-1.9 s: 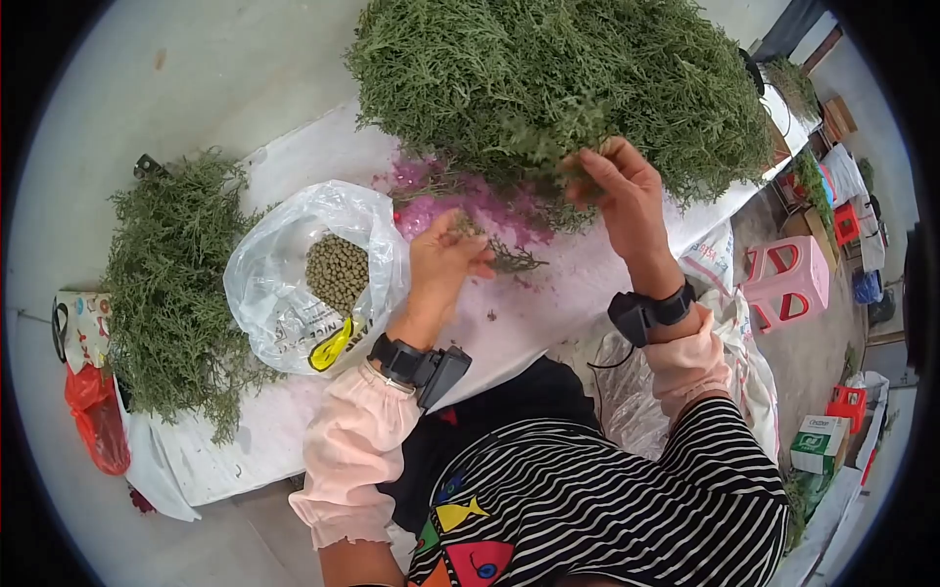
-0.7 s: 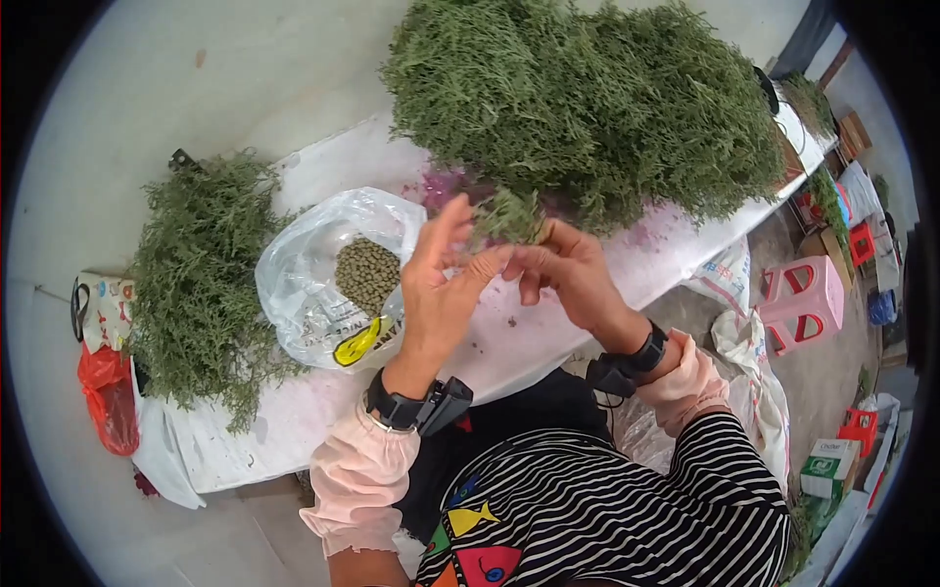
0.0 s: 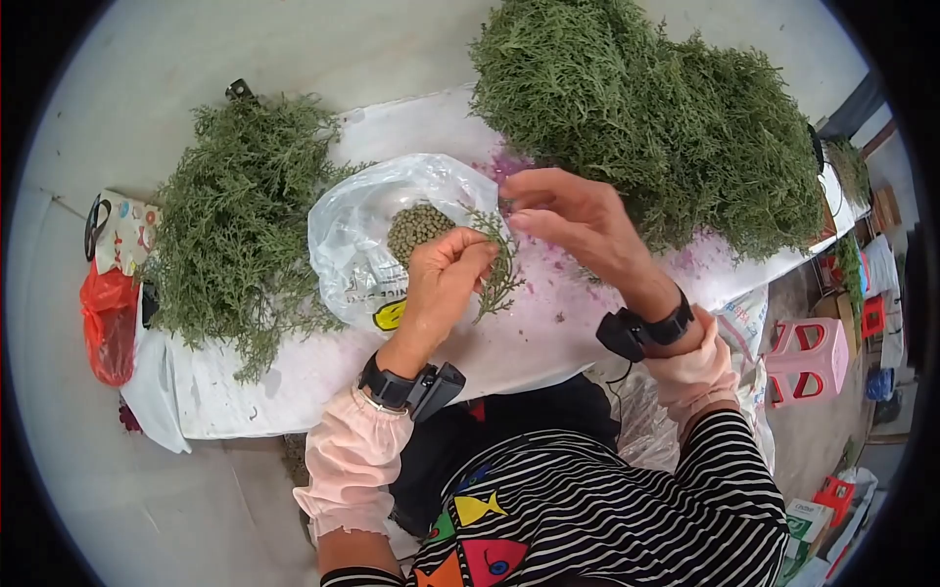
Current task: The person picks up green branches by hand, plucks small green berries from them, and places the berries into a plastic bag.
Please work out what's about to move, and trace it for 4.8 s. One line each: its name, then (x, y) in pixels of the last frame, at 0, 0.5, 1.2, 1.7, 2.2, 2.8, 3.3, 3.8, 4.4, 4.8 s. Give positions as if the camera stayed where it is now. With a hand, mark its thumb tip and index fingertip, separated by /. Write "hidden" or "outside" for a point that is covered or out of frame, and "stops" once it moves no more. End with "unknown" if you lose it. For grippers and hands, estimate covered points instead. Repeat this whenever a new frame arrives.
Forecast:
small green sprig: (496, 267) (476, 262) (487, 271) (493, 265) (497, 264) (484, 260) (466, 254) (470, 260) (469, 262) (471, 267)
left hand: (487, 246)/(493, 256) (459, 241)/(464, 245) (441, 209)/(448, 207) (439, 224)/(442, 218) (421, 247)/(415, 232) (418, 229)/(421, 226) (401, 220)/(411, 211) (408, 226)/(416, 218) stops
right hand: (529, 218)/(517, 195) (465, 212)/(457, 208) (470, 215)/(469, 211) (462, 225)/(453, 229) (459, 228)/(457, 227) (450, 218)/(445, 223) (438, 211)/(431, 214) (440, 218)/(433, 219) (439, 221)/(432, 223) unknown

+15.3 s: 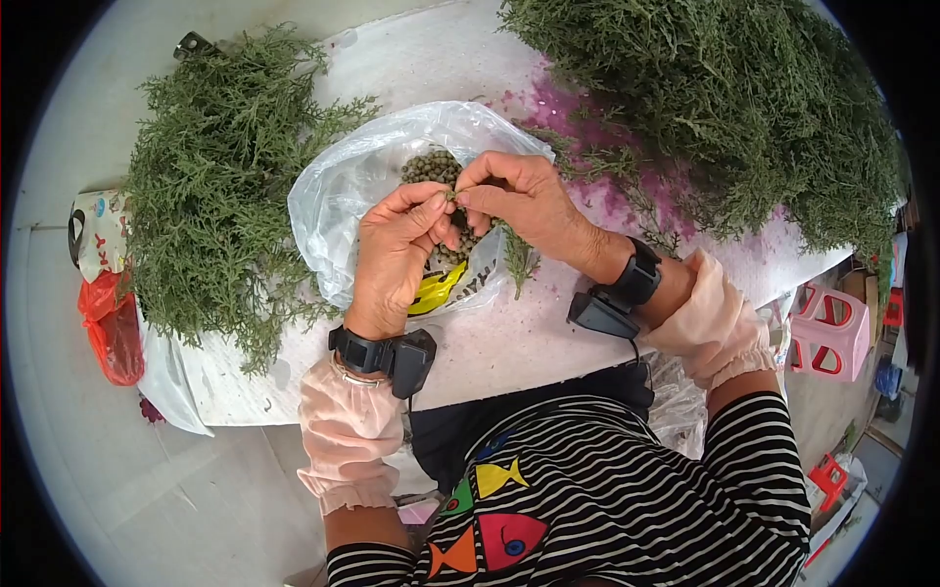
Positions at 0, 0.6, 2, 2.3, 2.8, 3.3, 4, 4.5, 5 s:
small green sprig: (517, 254) (517, 258) (517, 268) (518, 270) (382, 218) (118, 158) hidden hidden hidden
small green sprig: hidden hidden hidden hidden hidden hidden (481, 259) (474, 235) (544, 252)
left hand: (436, 199)/(442, 189) (441, 201)/(448, 191) (427, 204)/(438, 200) (424, 207)/(435, 201) (267, 186)/(275, 185) (59, 202)/(63, 190) (393, 209)/(404, 181) (403, 214)/(413, 203) (446, 213)/(441, 204)
right hand: (466, 197)/(462, 199) (465, 198)/(465, 202) (463, 208)/(462, 203) (460, 214)/(458, 204) (622, 179)/(604, 131) (679, 126)/(668, 107) (451, 236)/(441, 255) (460, 194)/(452, 196) (486, 181)/(480, 181)

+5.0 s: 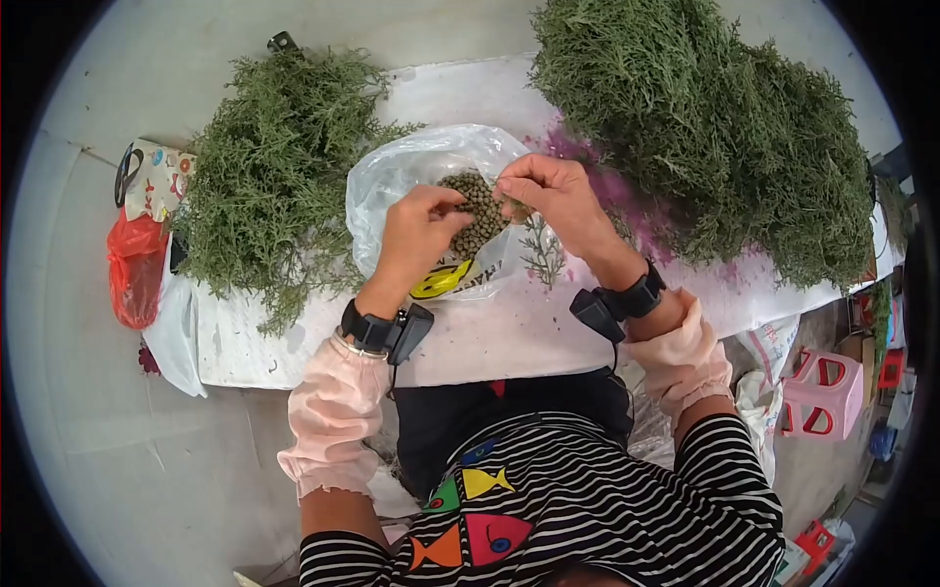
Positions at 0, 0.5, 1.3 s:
small green sprig: (538, 247) (524, 250) (511, 250)
left hand: (468, 214)/(465, 208) (463, 203)/(470, 200) (443, 193)/(456, 182)
right hand: (501, 188)/(497, 189) (494, 195)/(492, 197) (476, 187)/(477, 185)

